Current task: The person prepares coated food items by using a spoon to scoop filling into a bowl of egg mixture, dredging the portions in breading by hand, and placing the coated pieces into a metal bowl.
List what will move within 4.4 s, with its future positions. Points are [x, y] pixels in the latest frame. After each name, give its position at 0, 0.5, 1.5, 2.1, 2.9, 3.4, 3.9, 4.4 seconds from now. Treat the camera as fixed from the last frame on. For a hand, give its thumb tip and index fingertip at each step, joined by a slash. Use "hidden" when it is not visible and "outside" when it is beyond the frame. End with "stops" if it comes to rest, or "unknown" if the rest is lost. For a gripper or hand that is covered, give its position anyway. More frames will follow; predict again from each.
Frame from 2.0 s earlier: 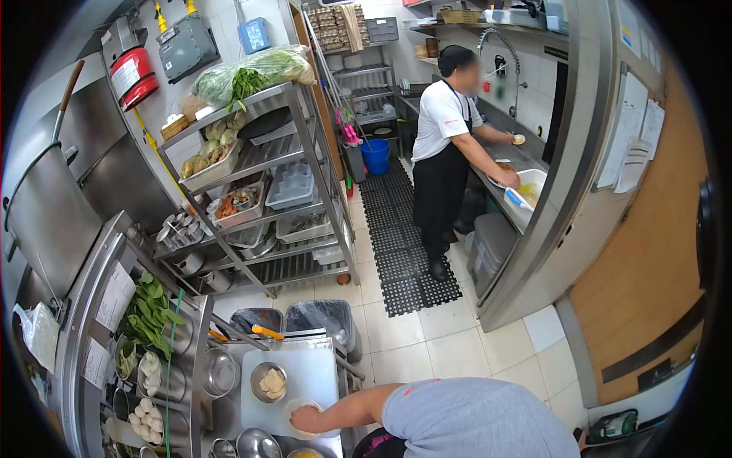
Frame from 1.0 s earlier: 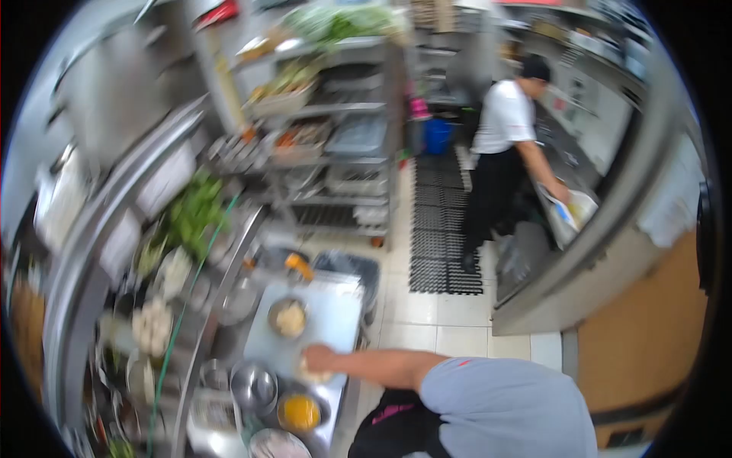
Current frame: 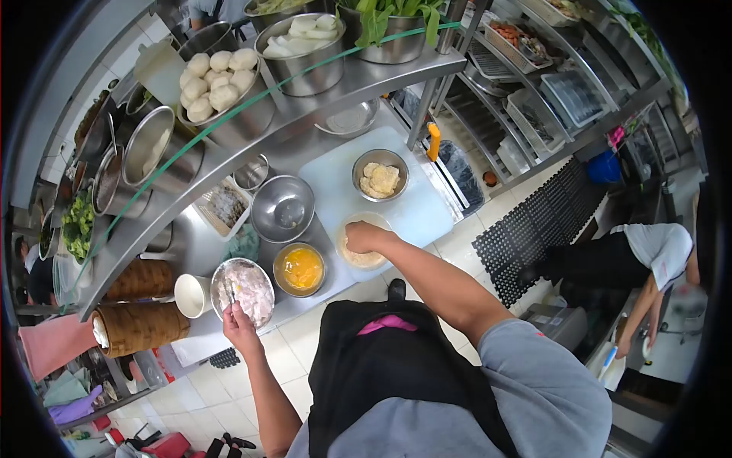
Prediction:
metal spoon: [230, 293] [231, 293] [223, 299] [224, 303] [227, 305] [212, 322] [223, 293] [207, 295]
small metal utensil: hidden hidden hidden [357, 238] [362, 232] [366, 228] [368, 239] [390, 237]
breaded meat piece: [357, 248] [348, 244] [351, 239] [349, 245] [375, 173] stops
left hand: [234, 302]/[240, 301] [236, 301]/[241, 301] [226, 309]/[232, 309] [229, 311]/[234, 310] [233, 317]/[238, 316] [216, 326]/[213, 328] [232, 296]/[225, 304] [203, 298]/[205, 299]
right hand: [354, 238]/[355, 234] [357, 247]/[356, 229] [361, 236]/[362, 220] [359, 248]/[357, 235] [380, 166]/[380, 162] [367, 225]/[363, 223] [363, 239]/[368, 234] [382, 237]/[385, 235]

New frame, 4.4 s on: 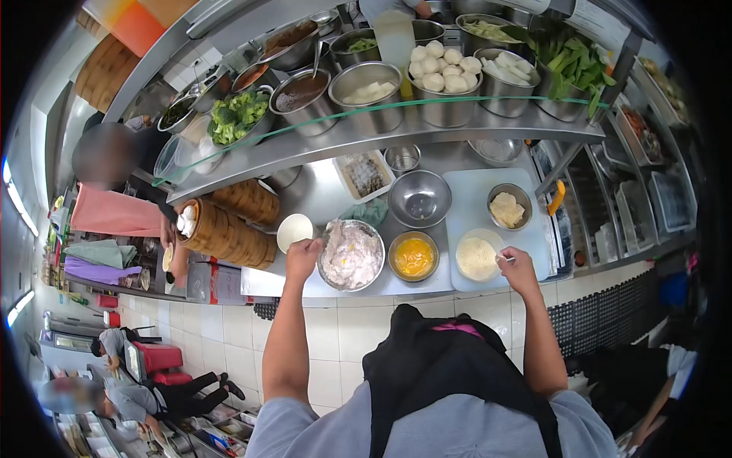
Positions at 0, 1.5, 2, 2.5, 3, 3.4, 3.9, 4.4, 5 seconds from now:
metal spoon: [323, 238] [413, 260] [403, 248] [410, 256] [408, 251] [397, 251] [402, 255] [396, 252] [449, 244]
small metal utensil: [504, 259] [509, 261] [498, 256] [487, 252] [476, 248] [490, 249] [488, 247] [477, 246] [519, 228]
raw meat piece: [335, 232] [419, 255] [415, 241] [421, 247] [420, 242] [410, 241] [412, 246] [409, 243] [468, 238]
left hand: [319, 239]/[317, 242] [414, 265]/[405, 266] [398, 251]/[392, 253] [405, 259]/[401, 259] [403, 257]/[398, 257] [389, 259]/[385, 261] [395, 261]/[392, 264] [391, 258]/[388, 262] [440, 251]/[436, 253]
right hand: [499, 256]/[500, 256] [506, 260]/[505, 259] [474, 263]/[473, 243] [480, 265]/[479, 246] [481, 255]/[480, 240] [486, 252]/[490, 242] [488, 247]/[489, 240] [484, 249]/[481, 245] [518, 226]/[516, 224]

